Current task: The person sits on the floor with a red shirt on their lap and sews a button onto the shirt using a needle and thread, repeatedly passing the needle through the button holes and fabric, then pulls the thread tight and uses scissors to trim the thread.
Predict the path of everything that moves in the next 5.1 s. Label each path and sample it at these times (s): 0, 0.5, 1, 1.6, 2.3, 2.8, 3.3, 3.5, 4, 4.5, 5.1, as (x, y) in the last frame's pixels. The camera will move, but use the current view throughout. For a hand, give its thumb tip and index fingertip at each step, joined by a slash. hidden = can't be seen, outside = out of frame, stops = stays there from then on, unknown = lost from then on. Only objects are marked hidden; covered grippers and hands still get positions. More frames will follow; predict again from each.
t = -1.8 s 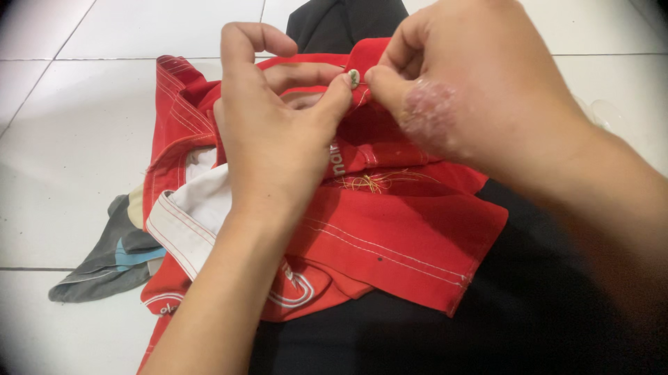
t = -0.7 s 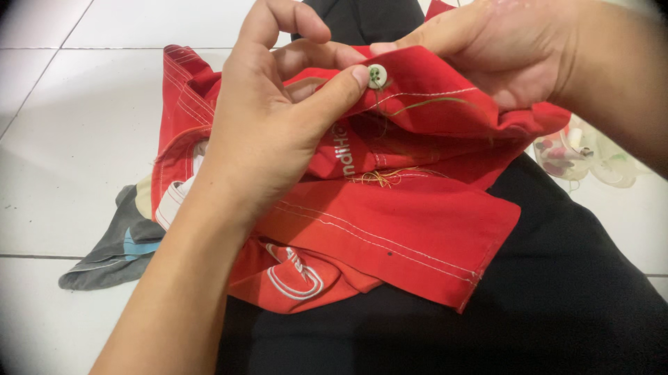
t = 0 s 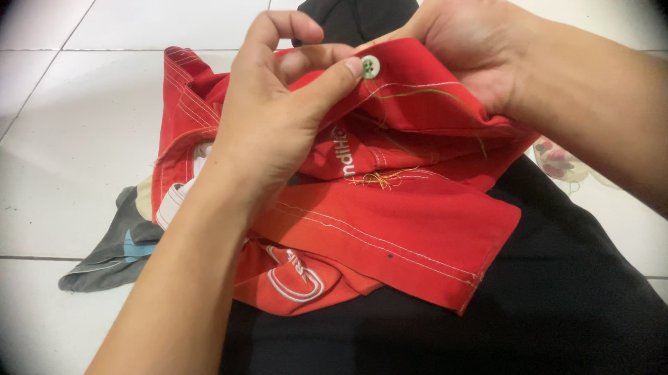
white button: (369, 67) (368, 82) (369, 76) (359, 58) (363, 58) (369, 57) (370, 53) (378, 46) (368, 44) (380, 47) (376, 48)
needle with green thread: (402, 96) (396, 107) (390, 102) (374, 100) hidden hidden hidden hidden hidden hidden hidden
left hand: (355, 67)/(319, 36) (353, 79)/(326, 50) (355, 74)/(332, 46) (341, 59)/(311, 32) (341, 60)/(314, 31) (352, 59)/(319, 25) (350, 53)/(312, 19) (351, 47)/(310, 10) (349, 42)/(321, 18) (359, 65)/(329, 22) (360, 61)/(320, 31)
right hand: (356, 44)/(339, 68) (386, 15)/(381, 26) (380, 23)/(378, 29) (416, 53)/(392, 63) (418, 46)/(418, 49) (419, 46)/(414, 59) (389, 62)/(379, 76) (381, 64)/(370, 79) (391, 47)/(375, 64) (424, 33)/(399, 50) (400, 38)/(372, 55)

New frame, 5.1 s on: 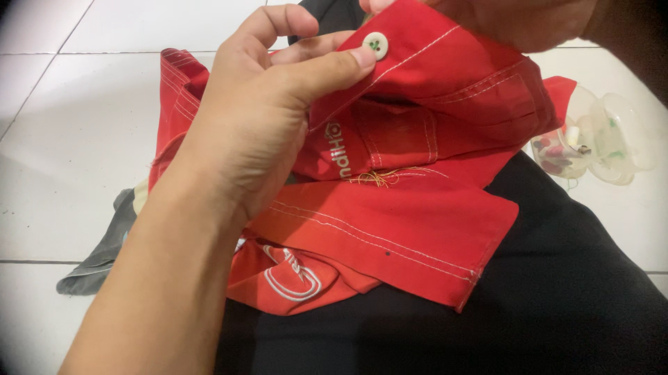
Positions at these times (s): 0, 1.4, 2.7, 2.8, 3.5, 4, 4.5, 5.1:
white button: (375, 45) (380, 50) (384, 56) (383, 55) (381, 62) (380, 65) (378, 72) (380, 74)
left hand: (359, 58)/(318, 28) (373, 58)/(375, 37) (381, 74)/(379, 42) (381, 72)/(379, 40) (378, 74)/(374, 49) (378, 80)/(374, 58) (377, 86)/(376, 63) (375, 89)/(377, 65)
right hand: (399, 35)/(371, 53) (426, 68)/(403, 73) (429, 56)/(392, 76) (426, 59)/(385, 77) (407, 79)/(380, 91) (409, 85)/(377, 94) (406, 78)/(376, 85) (407, 87)/(380, 94)

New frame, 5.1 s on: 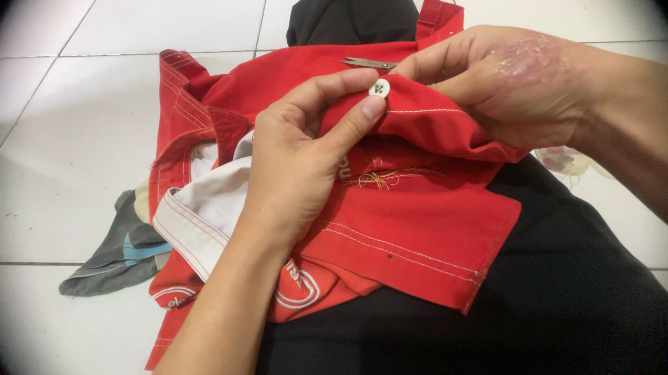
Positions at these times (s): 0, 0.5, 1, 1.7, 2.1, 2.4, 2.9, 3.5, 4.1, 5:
left hand: (376, 105)/(376, 79) (379, 103)/(377, 74) (377, 105)/(377, 80) (384, 105)/(383, 79) (384, 106)/(385, 79) (384, 105)/(383, 79) (385, 110)/(384, 86) (389, 107)/(388, 89) (386, 111)/(384, 94) (389, 103)/(386, 81)
right hand: (406, 98)/(378, 104) (411, 96)/(383, 105) (409, 101)/(377, 104) (407, 107)/(370, 97) (402, 98)/(378, 108) (402, 95)/(374, 98) (413, 106)/(385, 108) (415, 100)/(393, 106) (416, 103)/(401, 107) (412, 103)/(384, 102)

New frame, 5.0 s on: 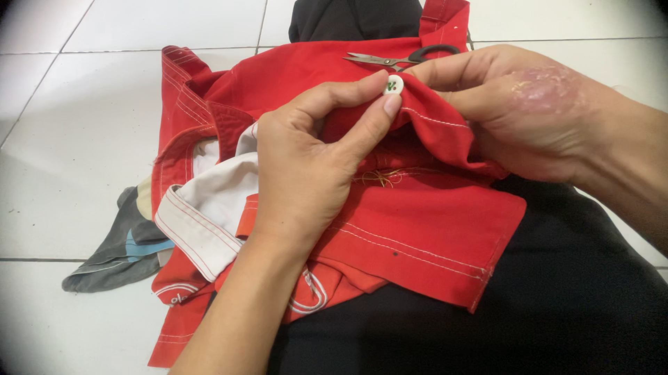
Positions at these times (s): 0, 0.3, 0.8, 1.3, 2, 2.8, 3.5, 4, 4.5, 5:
white button: (394, 85) (392, 89) (395, 93) (387, 83) (376, 77) (380, 79) (372, 68) (369, 73) (367, 78) (358, 71)
needle with green thread: hidden hidden hidden hidden hidden (383, 70) (375, 69) (369, 68) (387, 19) (408, 117)
left hand: (392, 101)/(389, 79) (391, 105)/(388, 84) (396, 106)/(394, 87) (386, 97)/(366, 76) (373, 83)/(354, 63) (379, 85)/(351, 63) (365, 77)/(337, 55) (366, 81)/(342, 54) (366, 82)/(349, 70) (358, 71)/(342, 76)
right hand: (415, 101)/(385, 100) (413, 91)/(391, 90) (421, 100)/(406, 98) (433, 29)/(434, 22) (379, 81)/(388, 64) (392, 78)/(402, 75) (385, 97)/(383, 37) (380, 74)/(383, 57) outside/(391, 3) (460, 45)/(447, 87)

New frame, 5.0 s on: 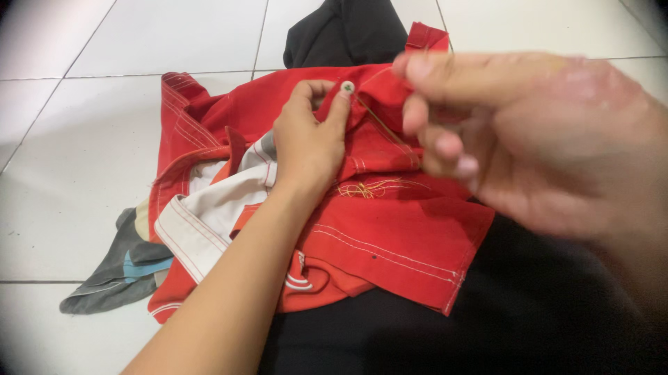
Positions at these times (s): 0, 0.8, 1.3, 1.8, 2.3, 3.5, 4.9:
red shirt: (342, 196) (336, 191) (336, 191) (336, 189) (346, 193) (340, 196) (355, 203)
white button: (347, 87) (324, 77) (325, 78) (323, 81) (350, 70) (369, 85) hidden
needle with green thread: (384, 125) (446, 145) (448, 152) (432, 160) (444, 30) (383, 83) hidden
left hand: (346, 87)/(333, 92) (324, 77)/(310, 81) (323, 75)/(309, 79) (322, 85)/(308, 87) (348, 76)/(345, 75) (362, 87)/(369, 89) (356, 113)/(351, 105)
right hand: (425, 62)/(417, 98) (477, 175)/(489, 147) (464, 183)/(477, 150) (474, 187)/(480, 186) (461, 30)/(457, 57) (398, 75)/(390, 47) (360, 101)/(354, 58)

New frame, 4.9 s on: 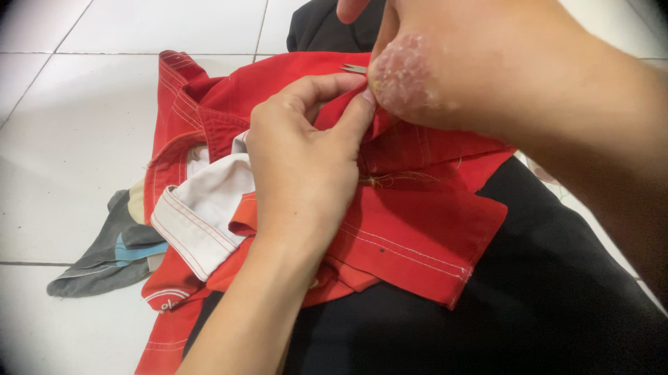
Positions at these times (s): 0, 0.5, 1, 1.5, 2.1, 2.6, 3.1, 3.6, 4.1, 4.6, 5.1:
white button: hidden (362, 80) hidden hidden (352, 74) (359, 75) (356, 77) (369, 87) (370, 84) (379, 70) (370, 76)
needle with green thread: hidden (375, 94) hidden hidden (362, 82) (367, 86) (401, 69) (407, 143) (391, 152) (388, 104) (381, 112)
left hand: (367, 98)/(361, 89) (365, 78)/(345, 69) (368, 92)/(360, 85) (358, 92)/(352, 80) (345, 87)/(339, 78) (353, 82)/(346, 70) (353, 85)/(345, 72) (364, 93)/(359, 78) (368, 90)/(367, 71) (370, 76)/(375, 62) (363, 80)/(369, 69)
right hand: (372, 85)/(367, 36) (374, 76)/(385, 46) (384, 66)/(378, 42) (389, 29)/(375, 19) (379, 91)/(375, 79) (395, 87)/(410, 43) (390, 26)/(386, 41) (386, 74)/(365, 95) (378, 66)/(362, 85) (385, 36)/(375, 45) outside/(426, 23)

